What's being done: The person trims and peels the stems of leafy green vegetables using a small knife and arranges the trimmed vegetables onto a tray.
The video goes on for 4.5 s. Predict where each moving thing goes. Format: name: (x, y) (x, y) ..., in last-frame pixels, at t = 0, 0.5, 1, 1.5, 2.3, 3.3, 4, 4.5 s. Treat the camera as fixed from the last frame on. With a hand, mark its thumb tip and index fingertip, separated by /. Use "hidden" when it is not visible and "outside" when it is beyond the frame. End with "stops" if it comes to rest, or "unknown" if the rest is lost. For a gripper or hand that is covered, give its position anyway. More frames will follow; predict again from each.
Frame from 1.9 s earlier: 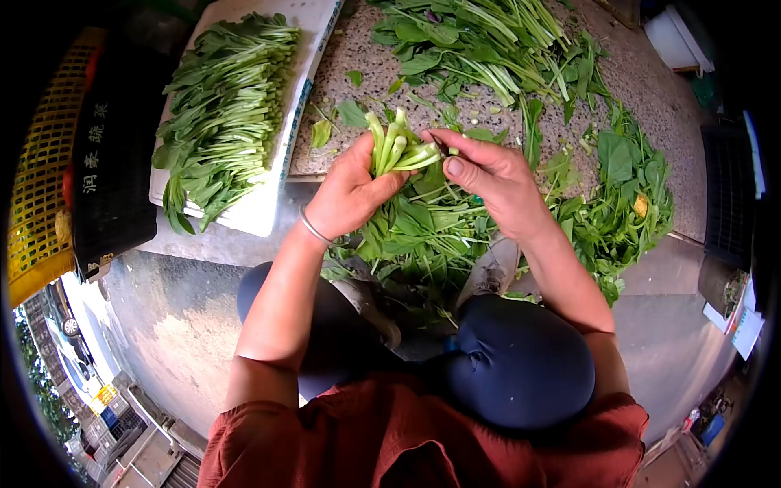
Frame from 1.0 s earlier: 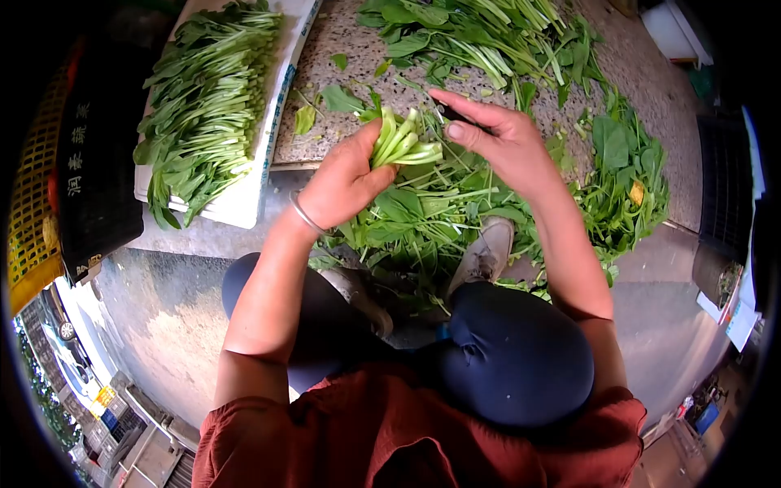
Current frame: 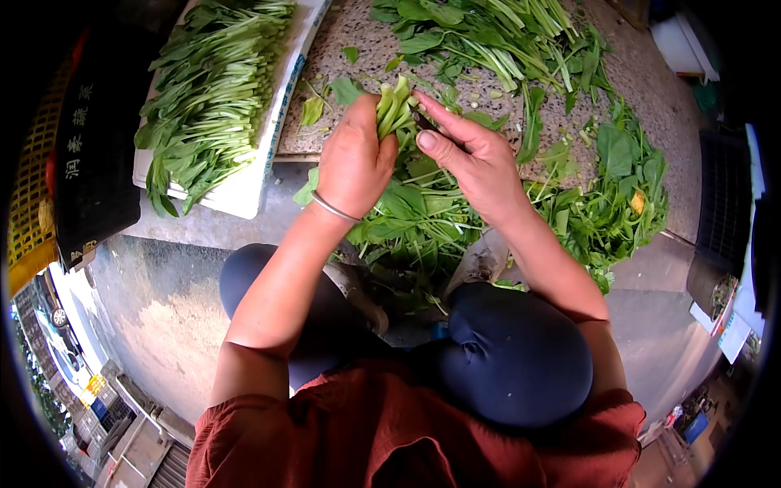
small knife with teal handle: (426, 122) (458, 118) (451, 109) (458, 120) (471, 112) (508, 116) (505, 110) (478, 132)
bunch of leafy greens: (393, 116) (404, 120) (405, 134) (372, 215) (400, 194) (383, 191) (384, 198) (382, 215)
left hand: (385, 130)/(380, 109) (393, 134)/(386, 115) (390, 146)/(389, 132) (399, 167)/(444, 172) (408, 182)/(432, 157) (384, 184)/(422, 151) (394, 192)/(430, 161) (403, 211)/(440, 188)
right hand: (421, 139)/(418, 100) (441, 119)/(443, 92) (444, 116)/(442, 89) (422, 137)/(406, 121) (432, 126)/(446, 133) (478, 132)/(483, 133) (457, 119)/(462, 112) (433, 159)/(432, 149)

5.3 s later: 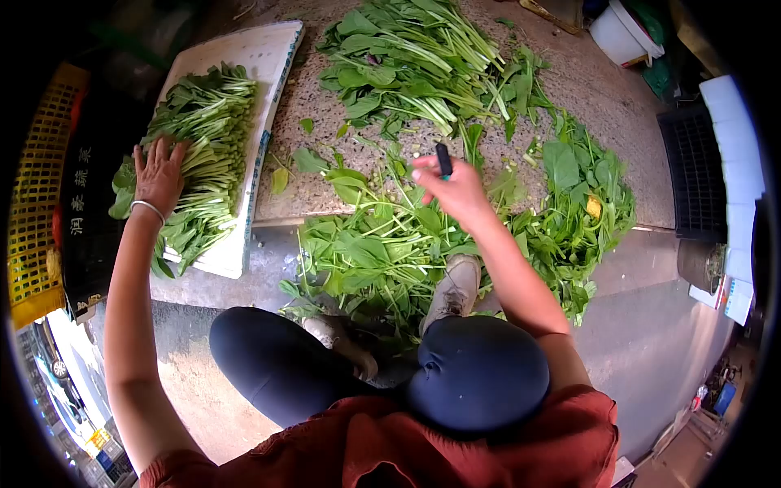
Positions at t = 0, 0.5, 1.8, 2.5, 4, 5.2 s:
small knife with teal handle: (444, 163) hidden (401, 211) (369, 175) (351, 197) (441, 127)
bunch of leafy greens: (171, 177) (185, 161) hidden hidden hidden hidden
bunch of leafy greens: hidden hidden (338, 207) (332, 206) (325, 194) (329, 192)
left hand: (170, 177)/(184, 143) (266, 176)/(267, 131) (356, 221)/(350, 198) (347, 225)/(346, 196) (328, 212)/(320, 200) (350, 209)/(342, 196)
right hand: (415, 175)/(418, 167) (431, 125)/(452, 108) (377, 171)/(364, 219) (371, 188)/(363, 174) (352, 204)/(346, 185) (423, 136)/(435, 121)

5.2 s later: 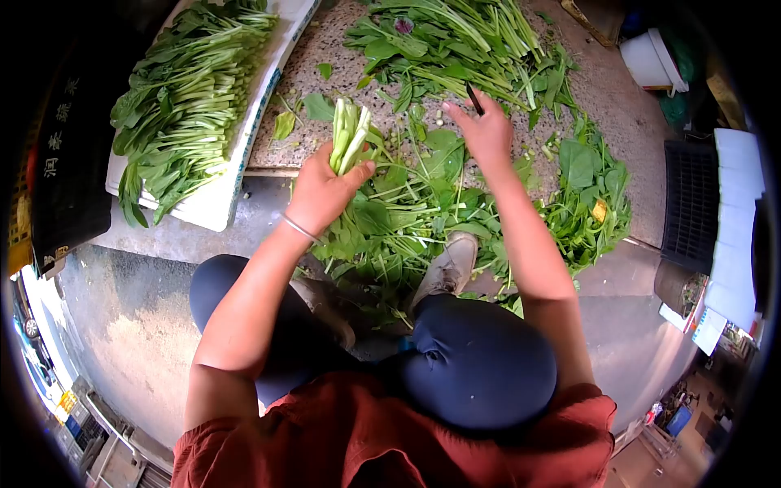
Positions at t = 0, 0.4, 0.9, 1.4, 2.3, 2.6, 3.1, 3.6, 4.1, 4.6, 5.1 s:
small knife with teal handle: (475, 100) (467, 87) (489, 110) (439, 146) (480, 93) (472, 106) (450, 141) (465, 124) (477, 111) (427, 174) (447, 162)
bunch of leafy greens: (348, 144) (346, 141) (329, 132) (348, 161) (348, 161) (336, 154) (350, 164) (338, 160) (341, 150) (342, 177) (346, 186)
left hand: (370, 166)/(361, 151) (368, 166)/(357, 149) (352, 149)/(339, 133) (378, 166)/(375, 155) (383, 173)/(375, 155) (370, 166)/(362, 151) (379, 175)/(374, 153) (373, 170)/(366, 150) (368, 171)/(361, 145) (374, 172)/(369, 154) (373, 167)/(375, 148)
right hand: (455, 105)/(468, 93) (463, 95)/(470, 86) (468, 117)/(470, 115) (431, 127)/(402, 126) (466, 97)/(478, 89) (477, 104)/(481, 101) (423, 137)/(413, 144) (429, 118)/(430, 116) (448, 111)/(453, 107) (423, 145)/(392, 135) (448, 120)/(455, 110)

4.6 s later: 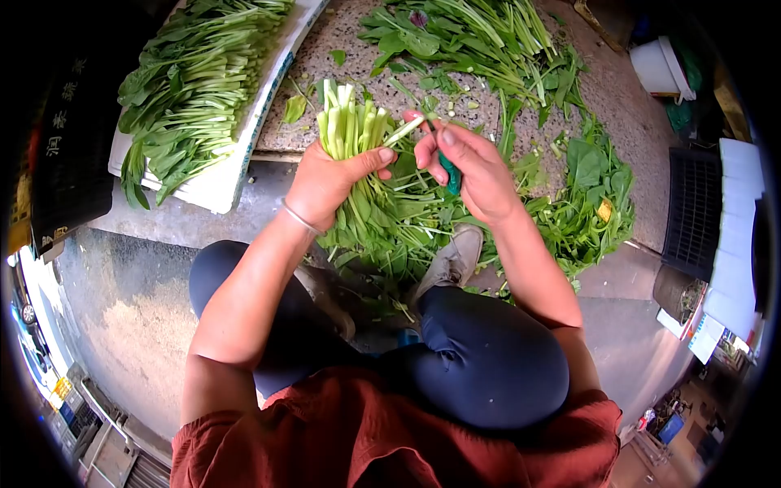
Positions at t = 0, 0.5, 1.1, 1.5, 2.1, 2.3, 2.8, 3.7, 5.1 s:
small knife with teal handle: (444, 159) (464, 148) (485, 138) (478, 129) (463, 126) (459, 126) (439, 130) (452, 137) (449, 122)
bunch of leafy greens: (356, 159) (360, 168) (354, 164) (359, 167) (362, 169) (360, 169) (368, 160) (367, 151) (403, 160)
left hand: (390, 155)/(385, 138) (389, 150)/(391, 132) (385, 158)/(383, 138) (374, 143)/(382, 135) (375, 139)/(383, 130) (376, 140)/(378, 130) (394, 153)/(391, 136) (398, 156)/(391, 139) (411, 175)/(407, 152)
right hand: (443, 129)/(410, 119) (464, 110)/(469, 102) (442, 161)/(444, 153) (428, 159)/(437, 149) (422, 151)/(427, 143) (420, 145)/(428, 114) (404, 129)/(400, 119) (416, 140)/(412, 140) (404, 132)/(403, 131)

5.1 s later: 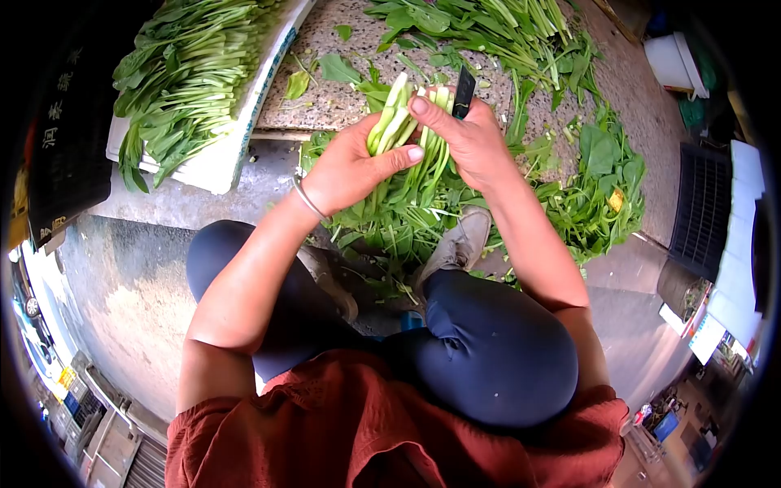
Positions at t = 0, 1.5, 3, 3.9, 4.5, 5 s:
small knife with teal handle: (463, 98) (461, 114) (502, 108) (530, 87) (540, 80) (520, 132)
bunch of leafy greens: (412, 137) (408, 141) outside (246, 0) hidden hidden
bunch of leafy greens: hidden hidden hidden hidden (492, 49) (447, 139)
right hand: (414, 106)/(413, 106) (405, 132)/(406, 107) (455, 106)/(463, 79) (494, 97)/(493, 93) (526, 78)/(531, 75) (484, 132)/(474, 124)

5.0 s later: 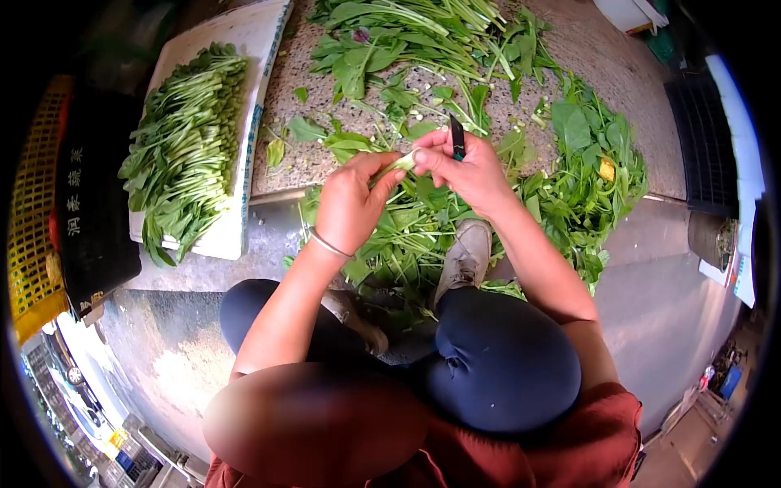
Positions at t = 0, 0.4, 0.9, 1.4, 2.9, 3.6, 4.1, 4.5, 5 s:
small knife with teal handle: (458, 140) (417, 185) (489, 129) (424, 194) (401, 151) (438, 104) (462, 77) (420, 132) (398, 171)
bunch of leafy greens: (393, 171) (377, 177) (330, 172) (362, 179) (344, 169) (348, 169) (331, 163) (349, 165) (347, 159)
left hand: (397, 179)/(392, 152) (381, 175)/(386, 169) (365, 168)/(360, 154) (382, 182)/(378, 178) (367, 164)/(367, 169) (373, 167)/(376, 169) (339, 153)/(340, 131) (371, 170)/(362, 148) (372, 171)/(357, 154)
right hand: (419, 154)/(414, 148) (395, 162)/(376, 156) (483, 135)/(491, 133) (400, 157)/(379, 161) (395, 141)/(386, 151) (431, 59)/(452, 50) (432, 78)/(442, 71) (391, 143)/(385, 134) (376, 151)/(362, 141)

